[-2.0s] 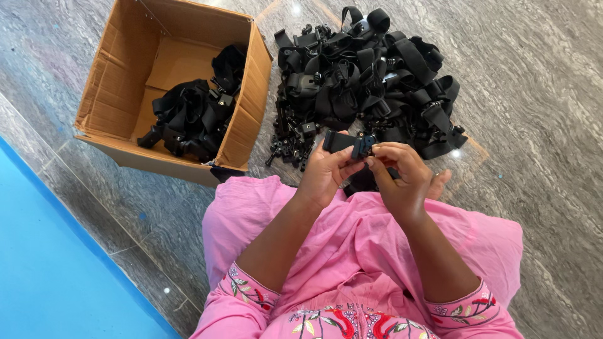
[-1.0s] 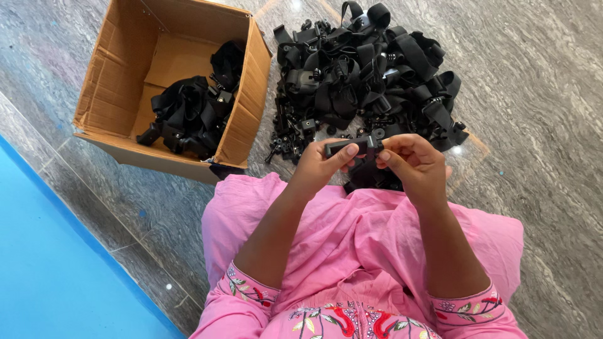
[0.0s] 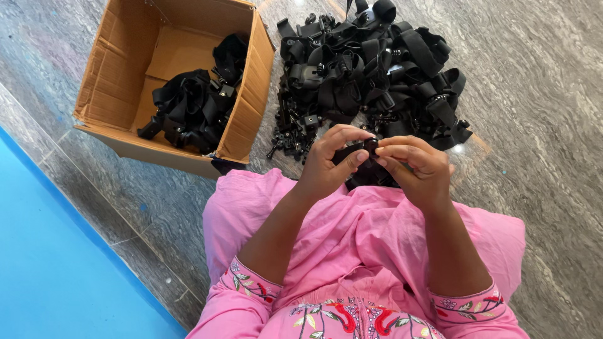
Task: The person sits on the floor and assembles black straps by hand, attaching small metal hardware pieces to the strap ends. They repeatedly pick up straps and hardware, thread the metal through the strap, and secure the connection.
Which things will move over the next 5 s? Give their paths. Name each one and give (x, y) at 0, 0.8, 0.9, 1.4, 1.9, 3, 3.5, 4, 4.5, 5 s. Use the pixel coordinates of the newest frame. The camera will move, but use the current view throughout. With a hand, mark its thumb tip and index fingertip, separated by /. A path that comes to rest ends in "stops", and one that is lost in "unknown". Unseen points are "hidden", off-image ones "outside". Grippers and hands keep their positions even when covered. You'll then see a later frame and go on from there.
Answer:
black phone holder clamp: (349, 153) (354, 155) (352, 155) (351, 155) (353, 158) (358, 163) (359, 168) (363, 172) (359, 169) (351, 160)
small black mount adapter: (371, 145) (378, 151) (378, 152) (375, 150) (376, 151) (381, 156) (377, 161) (378, 168) (378, 165) (375, 169)
left hand: (366, 152)/(370, 137) (370, 154)/(374, 145) (368, 155)/(372, 145) (367, 154)/(370, 143) (368, 153)/(372, 141) (377, 173)/(377, 144) (377, 174)/(375, 144) (383, 177)/(373, 156) (379, 175)/(371, 153) (360, 148)/(365, 141)
right hand: (380, 158)/(381, 150) (389, 159)/(391, 144) (389, 165)/(389, 139) (380, 161)/(380, 144) (379, 162)/(381, 156) (391, 149)/(392, 158) (382, 165)/(381, 151) (382, 162)/(391, 169) (385, 173)/(380, 158) (381, 173)/(376, 153)

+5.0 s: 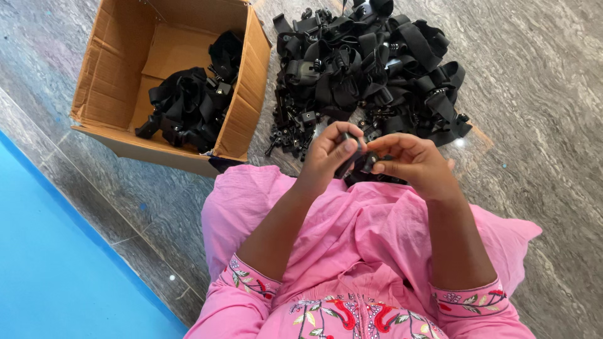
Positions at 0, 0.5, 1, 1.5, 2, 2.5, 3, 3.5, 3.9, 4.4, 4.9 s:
black phone holder clamp: (347, 154) (286, 116) (274, 122) (292, 123) (320, 127) (355, 146) (356, 152) (371, 156) stops
small black mount adapter: hidden hidden hidden (318, 150) (375, 121) (382, 151) (380, 152) (390, 151) (386, 153) (382, 157) (383, 157)
left hand: (355, 142)/(360, 134) (289, 110)/(276, 93) (243, 105)/(280, 93) (262, 103)/(301, 99) (321, 106)/(333, 116) (373, 143)/(373, 138) (371, 140)/(375, 145) (381, 167)/(380, 144) (381, 166)/(378, 143) (374, 167)/(378, 139) (378, 165)/(380, 134)
right hand: (377, 167)/(371, 146) (363, 143)/(358, 140) (364, 138)/(367, 123) (319, 168)/(319, 160) (385, 131)/(384, 122) (385, 163)/(391, 153) (385, 162)/(387, 144) (390, 159)/(398, 147) (386, 161)/(387, 152) (390, 161)/(388, 151) (393, 153)/(387, 149)

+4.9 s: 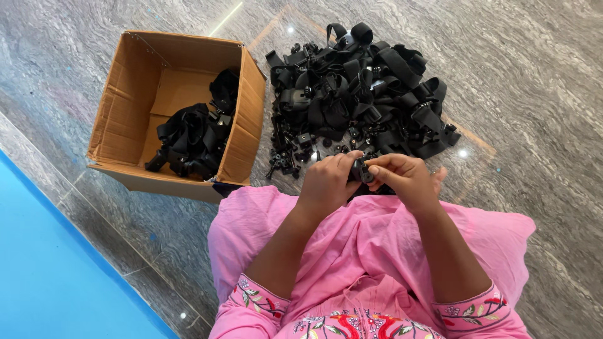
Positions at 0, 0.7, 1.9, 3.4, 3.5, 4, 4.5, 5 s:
left hand: (361, 181)/(359, 152) (381, 190)/(358, 160) stops
right hand: (375, 168)/(369, 166) (377, 171)/(371, 166) (370, 171)/(374, 175) (371, 171)/(369, 171) (371, 173)/(369, 167) (371, 181)/(368, 168) (370, 165)/(369, 170) (375, 175)/(371, 167)

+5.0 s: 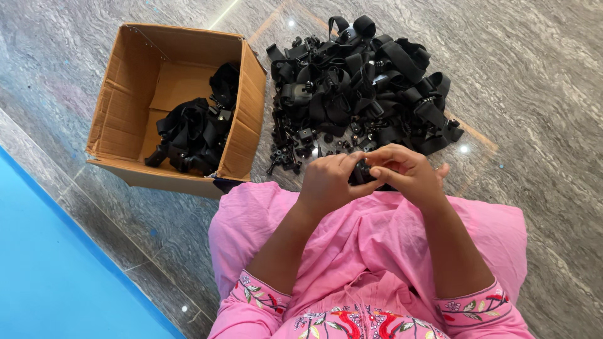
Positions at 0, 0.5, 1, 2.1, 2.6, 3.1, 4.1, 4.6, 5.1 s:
left hand: (380, 183)/(360, 154) (379, 182)/(360, 154) (382, 184)/(363, 156) (384, 188)/(363, 161) (383, 192)/(364, 157) (380, 188)/(364, 152) (380, 184)/(368, 144) (380, 183)/(365, 146) (377, 177)/(363, 140)
right hand: (376, 171)/(373, 163) (377, 168)/(375, 163) (377, 163)/(375, 166) (380, 171)/(374, 161) (375, 171)/(372, 168) (379, 172)/(373, 162) (373, 158)/(371, 170) (372, 165)/(374, 166) (373, 173)/(366, 157)

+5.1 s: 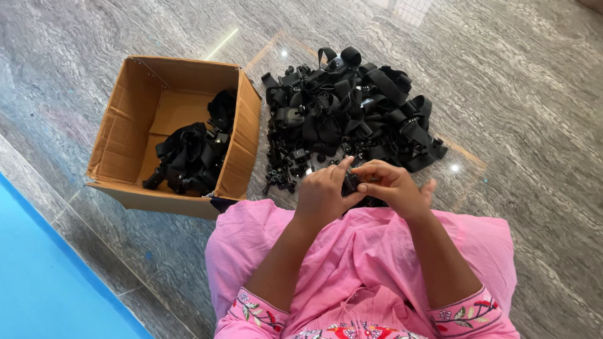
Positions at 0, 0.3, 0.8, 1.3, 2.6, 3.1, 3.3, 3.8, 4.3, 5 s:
black phone holder clamp: (349, 184) (347, 178) (349, 183) (355, 190) (356, 190) (356, 191) (355, 190) (357, 193) (355, 183) (360, 175)
small black mount adapter: (355, 179) (351, 174) (357, 177) (362, 185) (362, 186) (363, 187) (362, 186) (364, 187) (355, 178) (343, 160)
left hand: (364, 190)/(350, 155) (358, 184)/(341, 148) (367, 190)/(350, 158) (373, 198)/(359, 161) (371, 199)/(358, 160) (373, 198)/(358, 162) (371, 198)/(356, 162) (373, 201)/(360, 162) (371, 186)/(357, 157) (327, 156)/(343, 163)
right hand: (361, 186)/(354, 172) (356, 177)/(353, 167) (360, 179)/(364, 180) (365, 186)/(360, 177) (365, 187)/(360, 180) (365, 178)/(364, 177) (368, 188)/(363, 178) (366, 178)/(362, 176) (379, 174)/(351, 160) (357, 180)/(360, 156)

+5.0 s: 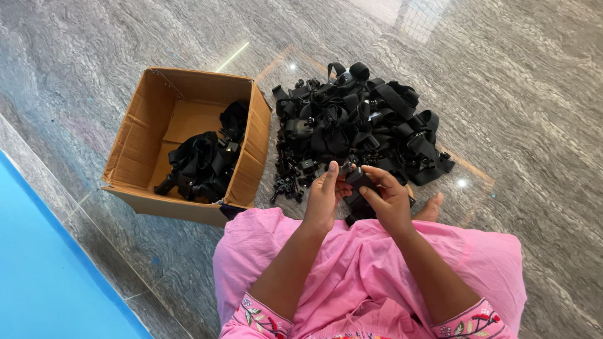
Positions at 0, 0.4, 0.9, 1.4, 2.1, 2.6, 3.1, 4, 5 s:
black phone holder clamp: (364, 185) (372, 181) (375, 182) (381, 184) (371, 196) (373, 199) (365, 196) (377, 191) (375, 190)
small black mount adapter: (348, 169) (353, 175) (360, 175) (363, 175) (359, 181) (358, 178) (357, 186) (363, 184) (360, 177)
left hand: (333, 165)/(347, 172) (342, 170)/(351, 173) (355, 181)/(355, 170) (361, 189)/(359, 178) (362, 196)/(356, 177) (351, 178)/(350, 169) (351, 183)/(348, 186) (352, 185)/(357, 181) (352, 184)/(356, 172)
right hand: (361, 190)/(365, 166) (370, 187)/(368, 169) (377, 186)/(373, 168) (377, 184)/(376, 171) (370, 193)/(366, 172) (373, 187)/(366, 172) (361, 194)/(365, 172) (370, 190)/(367, 178) (365, 191)/(367, 172)

